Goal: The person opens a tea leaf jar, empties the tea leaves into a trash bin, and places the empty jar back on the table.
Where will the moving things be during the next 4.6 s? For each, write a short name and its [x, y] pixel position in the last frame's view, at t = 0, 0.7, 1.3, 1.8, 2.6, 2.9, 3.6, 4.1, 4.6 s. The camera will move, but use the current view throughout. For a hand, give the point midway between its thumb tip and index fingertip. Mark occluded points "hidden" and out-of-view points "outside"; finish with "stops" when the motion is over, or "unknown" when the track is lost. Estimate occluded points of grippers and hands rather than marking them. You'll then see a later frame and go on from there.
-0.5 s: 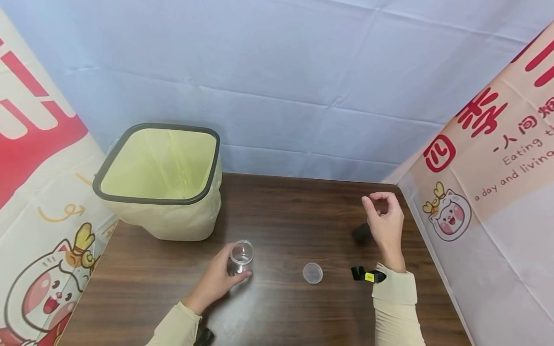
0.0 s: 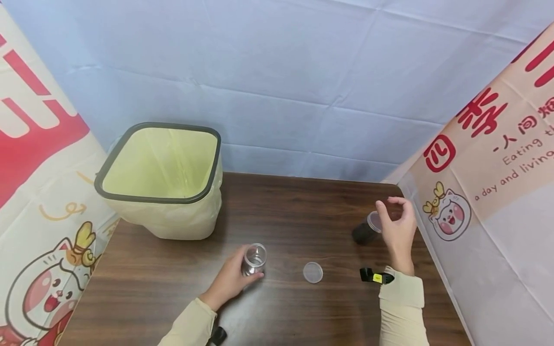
small empty clear jar: [254, 260] [263, 260] [269, 259] [273, 259] [271, 260] [270, 261] stops
tall clear jar of dark tea leaves: [365, 231] [365, 231] [365, 231] [365, 231] [363, 229] [362, 229] [360, 230] [358, 225] [352, 220]
left hand: [266, 261] [275, 262] [280, 263] [282, 264] [283, 265] [281, 265] [264, 251] [261, 244] [268, 238]
right hand: [390, 201] [392, 208] [390, 213] [387, 215] [381, 217] [381, 218] [382, 216] [381, 211] [376, 208]

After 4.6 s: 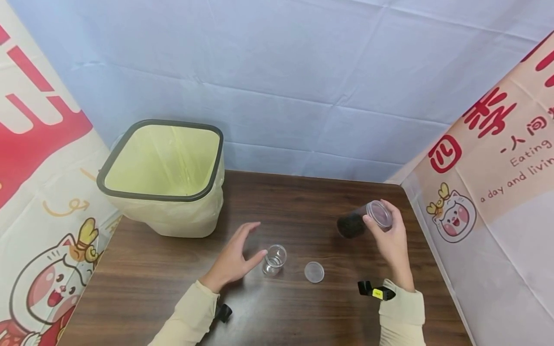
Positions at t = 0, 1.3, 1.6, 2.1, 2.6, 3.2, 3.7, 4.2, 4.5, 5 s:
tall clear jar of dark tea leaves: [357, 222] [313, 226] [297, 231] [290, 234] [288, 234] [289, 235] [289, 235] [289, 235] [288, 236] [286, 239]
larger clear screw lid of the tea jar: [379, 213] [336, 219] [320, 223] [308, 227] [307, 227] [308, 226] [308, 227] [308, 227] [308, 229] [306, 233]
left hand: [270, 237] [295, 232] [301, 233] [301, 235] [301, 238] [300, 237] [301, 238] [301, 239] stops
right hand: [380, 209] [333, 215] [317, 220] [306, 225] [305, 224] [309, 226] [308, 227] stops

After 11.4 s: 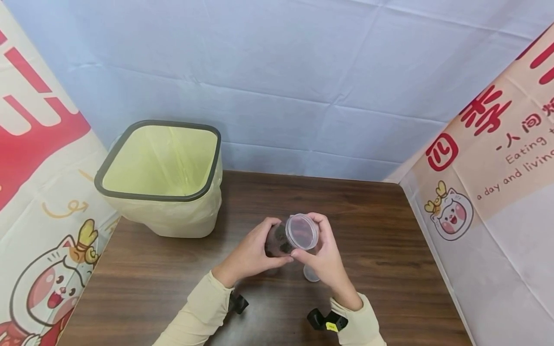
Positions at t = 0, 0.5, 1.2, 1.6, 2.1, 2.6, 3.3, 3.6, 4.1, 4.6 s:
larger clear screw lid of the tea jar: [302, 232] [302, 231] [300, 232] [301, 232] [300, 232] [300, 231] [305, 227] [314, 221] [321, 222] [330, 218]
right hand: [305, 232] [305, 232] [304, 232] [307, 232] [304, 233] [304, 230] [310, 227] [316, 221] [327, 218] [337, 216]

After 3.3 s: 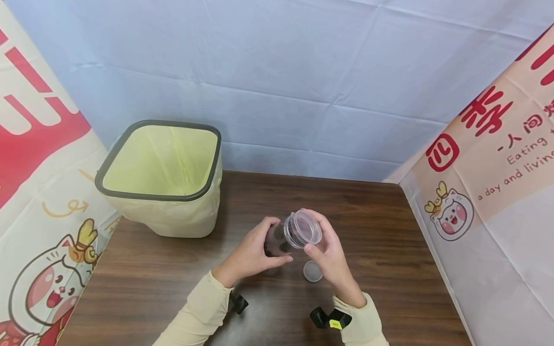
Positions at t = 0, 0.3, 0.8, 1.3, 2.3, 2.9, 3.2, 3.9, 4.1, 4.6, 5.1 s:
tall clear jar of dark tea leaves: [282, 236] [284, 236] [284, 237] [283, 234] [266, 225] [252, 226] [249, 227] stops
larger clear screw lid of the tea jar: [306, 227] [315, 221] [322, 222] [333, 217] [336, 211] [330, 212] [325, 215] [321, 224] [319, 228] [314, 234] [313, 237]
left hand: [294, 241] [293, 241] [292, 241] [291, 240] [275, 232] [261, 233] [259, 234] stops
right hand: [311, 227] [318, 221] [329, 218] [339, 216] [344, 209] [336, 213] [332, 215] [325, 224] [322, 227] [318, 233] [317, 236]

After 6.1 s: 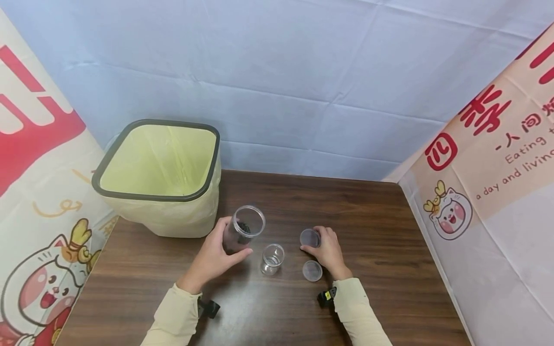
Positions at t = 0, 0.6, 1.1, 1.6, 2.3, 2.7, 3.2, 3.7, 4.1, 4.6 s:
tall clear jar of dark tea leaves: [243, 230] [240, 228] [224, 224] [199, 222] [168, 221] [137, 219] [121, 214] [109, 216] stops
left hand: [252, 236] [249, 234] [233, 231] [212, 228] [183, 225] [153, 222] [133, 220] [120, 220] stops
right hand: [314, 238] [316, 232] [319, 222] [315, 212] [301, 198] [290, 192] [272, 187] [250, 186] [232, 185] [217, 189]

